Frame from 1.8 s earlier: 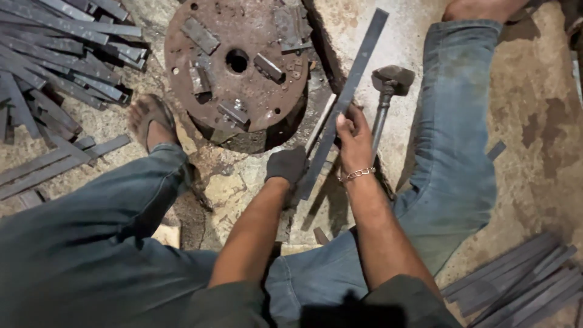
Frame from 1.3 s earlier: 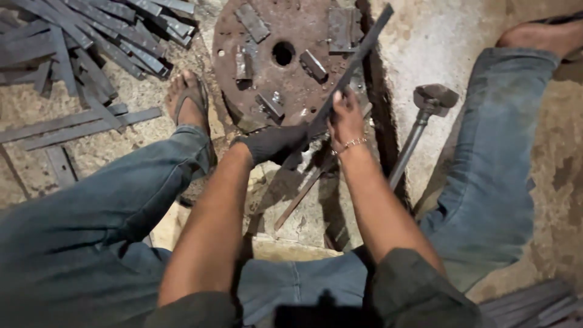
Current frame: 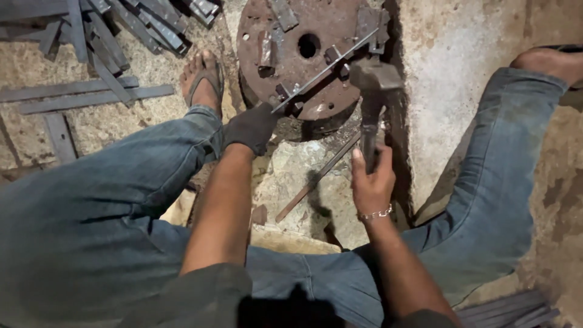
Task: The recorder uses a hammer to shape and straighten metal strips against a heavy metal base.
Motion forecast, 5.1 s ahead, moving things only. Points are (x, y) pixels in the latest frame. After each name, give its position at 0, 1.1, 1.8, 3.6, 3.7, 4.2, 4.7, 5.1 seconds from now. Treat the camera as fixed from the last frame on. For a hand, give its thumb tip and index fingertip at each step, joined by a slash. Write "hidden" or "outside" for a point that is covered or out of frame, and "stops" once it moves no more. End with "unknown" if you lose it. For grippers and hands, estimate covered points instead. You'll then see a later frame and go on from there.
flat blue-grey steel strip: (319, 77) (327, 77) (323, 66) (365, 136) (356, 143) (364, 149) (401, 181) (415, 181)
metal-handled hammer: (371, 123) (328, 127) (346, 126) hidden (440, 170) stops
long rusty straightedge bar: (328, 168) (328, 168) (328, 168) hidden hidden (331, 174) (341, 168) (364, 157)
left hand: (284, 107)/(274, 111) (283, 111)/(275, 112) (285, 104)/(279, 109) (236, 155)/(236, 158) (273, 160)/(270, 164) (347, 180)/(336, 182) (341, 180)/(335, 177) (384, 164)/(375, 137)
right hand: (355, 154)/(365, 150) (328, 145)/(342, 147) (329, 148)/(342, 145) unknown

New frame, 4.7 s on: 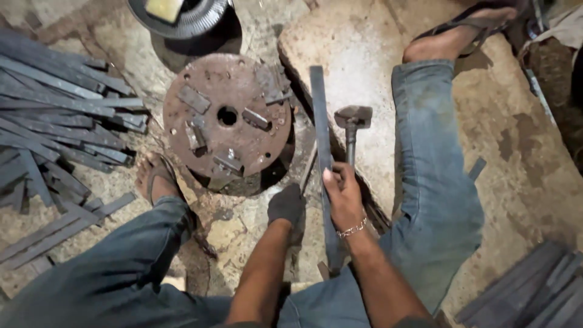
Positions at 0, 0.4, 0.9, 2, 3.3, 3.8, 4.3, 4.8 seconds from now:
flat blue-grey steel strip: (326, 169) (338, 164) (328, 158) (327, 157) (326, 156) (343, 146) (329, 156) (325, 158)
long rusty straightedge bar: (302, 187) (309, 169) (317, 150) (318, 152) (315, 149) (309, 143) (312, 147) (313, 148)
left hand: (299, 194)/(296, 194) (313, 162)/(302, 146) (317, 140)/(316, 129) (315, 134)/(314, 131) (313, 132)/(313, 131) (306, 127)/(307, 127) (310, 129)/(310, 128) (311, 131)/(311, 130)
right hand: (327, 175)/(327, 167) (337, 167)/(338, 163) (328, 156)/(328, 157) (327, 157)/(328, 157) (325, 156)/(326, 156) (351, 152)/(336, 142) (330, 153)/(333, 147) (325, 155)/(327, 148)

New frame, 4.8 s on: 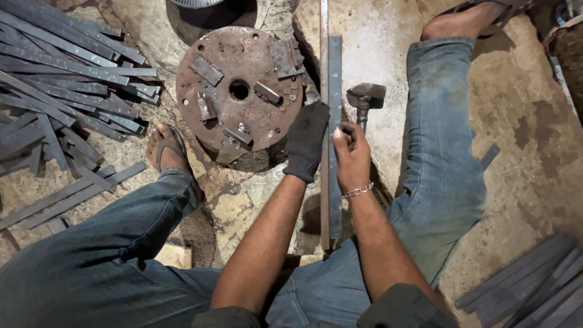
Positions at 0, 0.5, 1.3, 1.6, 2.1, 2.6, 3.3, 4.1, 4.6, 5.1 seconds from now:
flat blue-grey steel strip: (335, 137) (336, 132) (336, 132) (336, 131) (336, 132) (338, 130) (337, 120) (270, 93) (261, 93) (255, 91)
metal-handled hammer: (362, 123) (362, 123) (362, 123) (362, 123) (362, 123) (362, 123) (362, 123) (362, 123) (360, 119) (316, 127)
long rusty straightedge bar: (324, 124) (326, 125) (325, 123) (325, 124) (326, 125) (322, 126) (297, 166) (281, 169) stops
left hand: (323, 107)/(322, 106) (325, 108)/(326, 107) (322, 108)/(324, 112) (321, 108)/(324, 112) (320, 107)/(324, 112) (324, 116)/(319, 114) (299, 175)/(293, 171) (240, 135)/(235, 135) (232, 133)/(230, 133) (234, 130)/(228, 131)
right hand: (336, 133)/(339, 126) (337, 129)/(339, 124) (336, 130)/(338, 124) (336, 129)/(337, 124) (336, 130)/(337, 125) (338, 129)/(340, 124) (335, 128)/(336, 121) (274, 100)/(275, 94) (352, 128)/(372, 121) (311, 141)/(323, 142)

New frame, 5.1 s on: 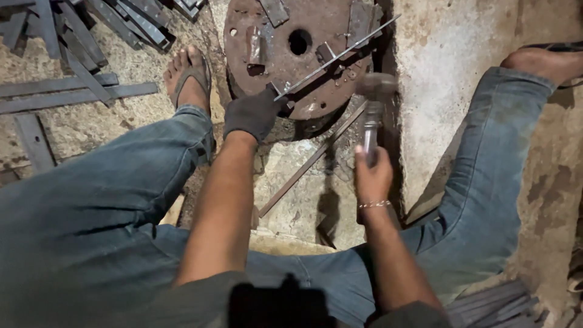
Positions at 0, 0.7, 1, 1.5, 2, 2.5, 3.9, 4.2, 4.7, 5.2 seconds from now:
flat blue-grey steel strip: (328, 64) (329, 68) (330, 70) (328, 73) (330, 80) (329, 78) (324, 73) (324, 73) (323, 82) (337, 131)
metal-handled hammer: (372, 132) (377, 128) (327, 130) (331, 128) (349, 128) (358, 129) (342, 131) (348, 126) (429, 142) (441, 146)
left hand: (285, 100)/(274, 96) (279, 105)/(273, 102) (279, 105)/(272, 102) (277, 104)/(272, 105) (274, 104)/(271, 109) (274, 108)/(270, 111) (277, 113)/(268, 118) (281, 115)/(266, 117) (316, 140)/(304, 147) (335, 195)/(323, 199)
right hand: (362, 147)/(371, 150) (343, 149)/(355, 145) (327, 145)/(339, 144) (327, 148)/(342, 146) (339, 148)/(352, 148) (342, 152)/(353, 152) (331, 148)/(345, 149) (336, 141)/(353, 143) (404, 152)/(420, 150) (332, 139)/(337, 136)

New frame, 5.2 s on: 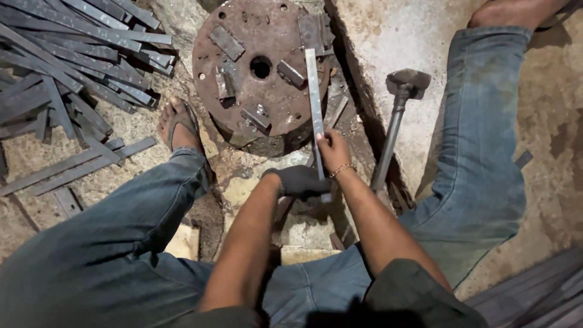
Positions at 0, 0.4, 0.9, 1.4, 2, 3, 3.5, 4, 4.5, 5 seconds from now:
flat blue-grey steel strip: (318, 126) (365, 116) (392, 119) (384, 121) (377, 117) (375, 114) (383, 112) (377, 114) (370, 116) (373, 110)
long rusty straightedge bar: (312, 159) (322, 156) (333, 154) (360, 126) (368, 108) (365, 107) (354, 106) (357, 106) (362, 107) (362, 104)
left hand: (328, 183)/(321, 190) (324, 174)/(315, 167) (340, 161)/(325, 157) (368, 121)/(365, 99) (372, 103)/(369, 90) (367, 102)/(362, 92) (355, 99)/(351, 86) (357, 93)/(354, 82) (363, 93)/(364, 84) (363, 94)/(364, 85)
right hand: (318, 135)/(324, 132) (363, 130)/(363, 125) (390, 126)/(387, 128) (385, 121)/(385, 118) (377, 118)/(374, 120) (375, 117)/(372, 118) (383, 117)/(378, 113) (376, 117)/(383, 99) (370, 120)/(376, 100) (372, 114)/(379, 95)

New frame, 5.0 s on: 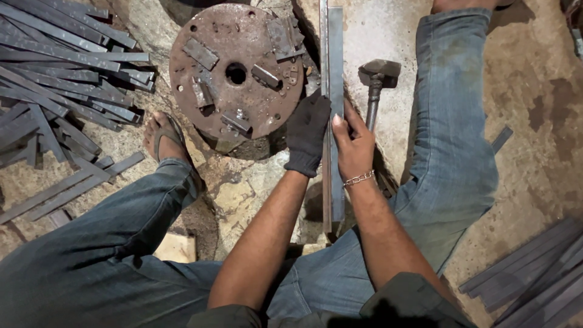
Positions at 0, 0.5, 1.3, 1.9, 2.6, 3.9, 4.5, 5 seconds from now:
flat blue-grey steel strip: (337, 115) (336, 115) (336, 117) (307, 123) (293, 87) (271, 93) stops
metal-handled hammer: (373, 106) (373, 106) (373, 106) (373, 106) (373, 106) (323, 129) (291, 150) (294, 146)
long rusty straightedge bar: (325, 111) (325, 110) (324, 109) (308, 165) (304, 165) (292, 173) stops
left hand: (325, 101)/(327, 92) (325, 102)/(324, 92) (324, 105)/(321, 93) (310, 169)/(304, 168) (296, 173)/(296, 175) (236, 137)/(237, 138) stops
right hand: (335, 119)/(342, 100) (335, 119)/(341, 101) (334, 122)/(340, 105) (311, 136)/(317, 122) (283, 102)/(273, 103) (320, 141)/(331, 141) (286, 165)/(298, 160) (289, 162)/(300, 154)

